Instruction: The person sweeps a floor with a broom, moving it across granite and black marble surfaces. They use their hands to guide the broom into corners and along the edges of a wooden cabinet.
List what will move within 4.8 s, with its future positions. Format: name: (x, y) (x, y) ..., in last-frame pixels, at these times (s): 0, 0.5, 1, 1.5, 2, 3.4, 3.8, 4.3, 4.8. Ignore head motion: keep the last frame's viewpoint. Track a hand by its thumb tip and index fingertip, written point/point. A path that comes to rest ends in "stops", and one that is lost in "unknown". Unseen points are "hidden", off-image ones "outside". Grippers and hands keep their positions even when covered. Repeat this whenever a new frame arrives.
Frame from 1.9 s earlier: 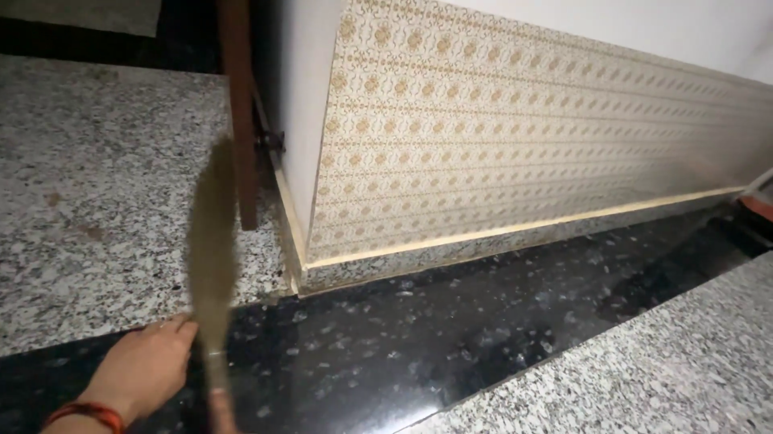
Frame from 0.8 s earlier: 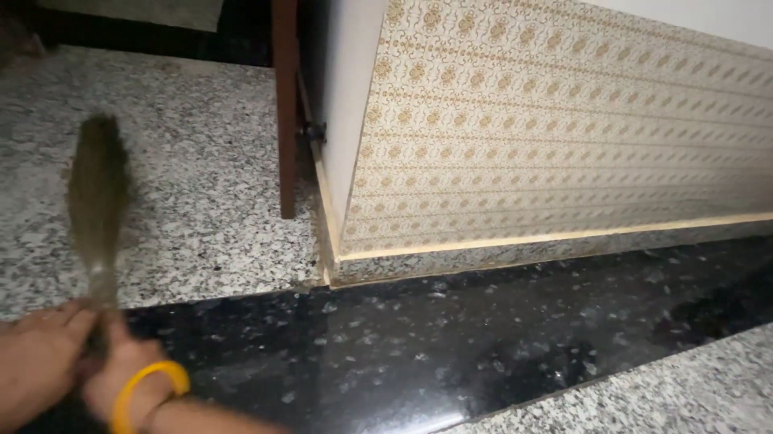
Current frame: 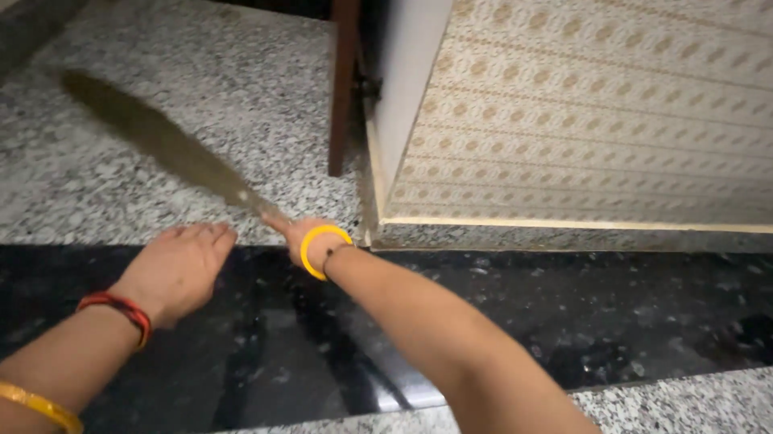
grass broom with pink-tipped handle: (246, 198) (138, 284) (61, 319) (46, 336) (127, 271) outside (181, 235) (146, 264) (182, 283)
left hand: (204, 263)/(228, 231) (119, 280)/(122, 271) (46, 294)/(51, 274) (52, 301)/(62, 274) (83, 287)/(98, 255) (131, 317)/(123, 307) (103, 299)/(110, 283) (99, 301)/(109, 278) (123, 310)/(132, 266)
right hand: (294, 248)/(263, 216) (185, 343)/(160, 301) (89, 387)/(75, 333) (99, 418)/(84, 350) (191, 347)/(161, 302) outside (241, 298)/(208, 265) (196, 328)/(166, 291) (245, 335)/(212, 302)

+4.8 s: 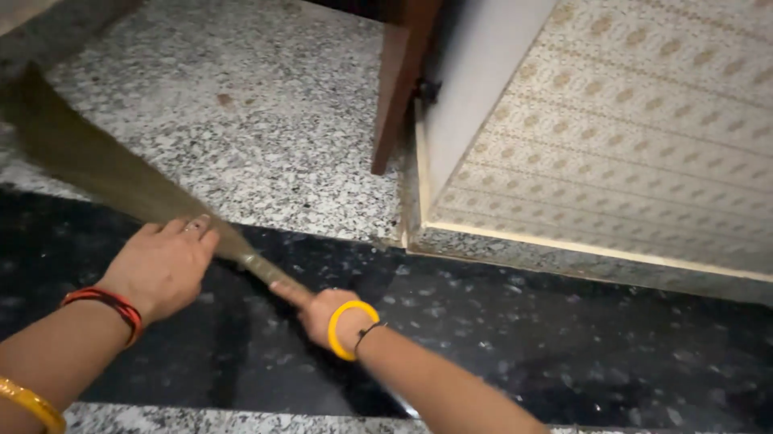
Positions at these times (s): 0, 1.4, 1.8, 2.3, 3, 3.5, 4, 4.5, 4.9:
grass broom with pink-tipped handle: (250, 260) (339, 232) (324, 192) (237, 211) (335, 228) (282, 184) (317, 216) (280, 228) (326, 197)
left hand: (199, 280)/(210, 239) (308, 250)/(315, 229) (270, 231)/(274, 223) (205, 237)/(206, 227) (264, 225)/(304, 195) (211, 211)/(231, 177) (239, 255)/(262, 223) (241, 237)/(256, 200) (233, 252)/(253, 215)
right hand: (302, 318)/(275, 282) (314, 289)/(339, 254) (300, 251)/(323, 217) (211, 268)/(236, 230) (382, 287)/(353, 254) (335, 255)/(304, 221) (357, 264)/(335, 235) (336, 286)/(306, 255) (366, 250)/(343, 218)

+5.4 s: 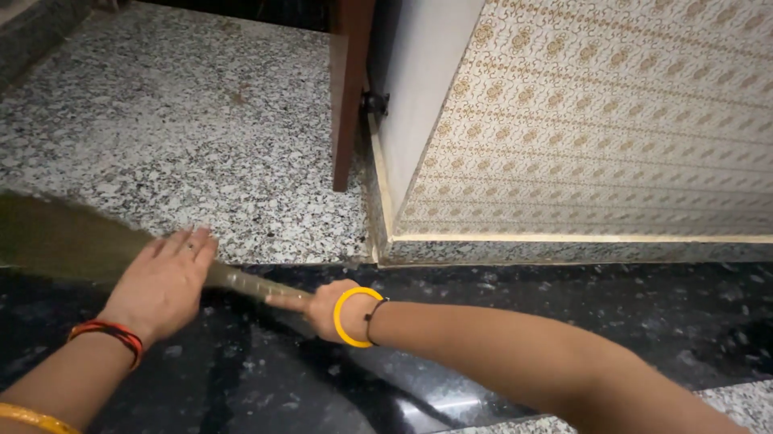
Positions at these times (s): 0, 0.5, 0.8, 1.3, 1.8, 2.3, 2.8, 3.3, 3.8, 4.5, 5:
grass broom with pink-tipped handle: (232, 278) (255, 206) (255, 350) (290, 230) (258, 365) (264, 220) (269, 334) (284, 224) (324, 347) (247, 307) (244, 291)
left hand: (187, 276)/(211, 236) (181, 284)/(206, 237) (185, 283)/(208, 241) (168, 303)/(192, 258) (175, 295)/(196, 253) (155, 303)/(177, 264) (191, 292)/(213, 253) (172, 299)/(191, 258) (214, 290)/(232, 250) (215, 275)/(231, 236) (210, 291)/(228, 256)
right hand: (312, 315)/(271, 291) (310, 266)/(278, 235) (357, 356)/(301, 349) (340, 276)/(310, 250) (362, 355)/(309, 363) (321, 268)/(287, 242) (378, 351)/(312, 353) (351, 278)/(311, 252) (416, 362)/(366, 359) (334, 353)/(295, 330) (333, 315)/(283, 303)

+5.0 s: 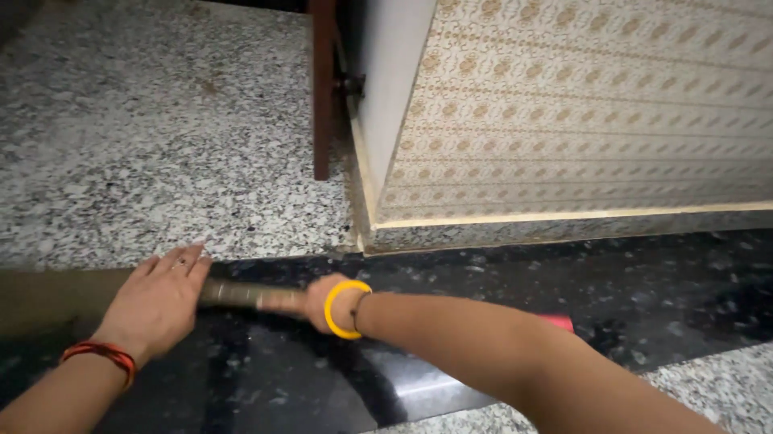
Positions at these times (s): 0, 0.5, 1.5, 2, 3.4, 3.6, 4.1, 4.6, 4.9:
grass broom with pink-tipped handle: (220, 292) (229, 280) (263, 307) (309, 243) (277, 274) (280, 229) (237, 347) (262, 273) (220, 333)
left hand: (182, 294)/(200, 256) (172, 298)/(191, 246) (203, 280)/(220, 235) (237, 262)/(259, 227) (210, 307)/(228, 269) (190, 299)/(211, 256) (189, 316)/(214, 276) (191, 320)/(209, 270) (225, 347)/(232, 282)
right hand: (315, 311)/(262, 301) (318, 322)/(271, 303) (361, 325)/(304, 311) (376, 295)/(337, 268) (344, 311)/(311, 286) (333, 282)/(305, 252) (345, 344)/(287, 351) (341, 316)/(296, 294) (341, 339)/(285, 306)

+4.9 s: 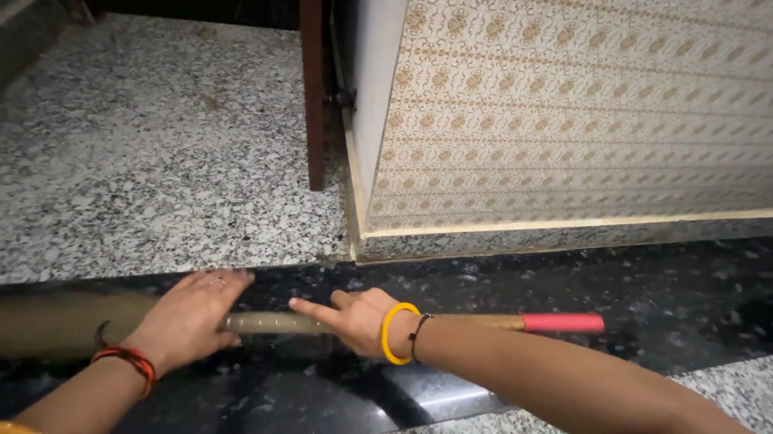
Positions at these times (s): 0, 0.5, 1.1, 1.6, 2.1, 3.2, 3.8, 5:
grass broom with pink-tipped handle: (232, 322) (265, 312) (284, 310) (277, 315) (286, 317) (288, 320) stops
left hand: (237, 337)/(245, 277) (190, 337)/(189, 307) (279, 358)/(280, 258) (272, 337)/(270, 295) (267, 347)/(258, 293) (265, 323)/(274, 301) (268, 324)/(271, 312) (262, 325)/(267, 307)
right hand: (344, 333)/(292, 299) (376, 317)/(369, 294) (332, 329)/(341, 306) (328, 331)/(338, 307) (336, 332)/(346, 308) (337, 334)/(349, 310) (332, 336)/(344, 312) (333, 338)/(344, 315)

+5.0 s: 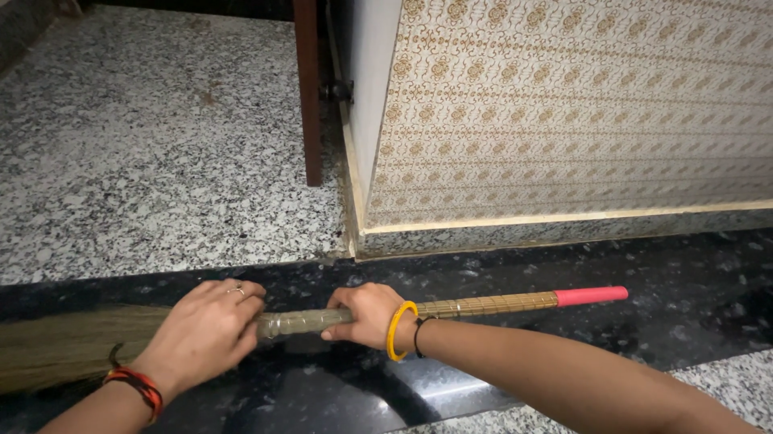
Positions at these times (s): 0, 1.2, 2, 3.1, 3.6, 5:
left hand: (251, 326)/(257, 307) (250, 326)/(256, 307) (253, 330)/(258, 310) (264, 346)/(267, 306) (264, 347)/(270, 313) (283, 351)/(287, 317)

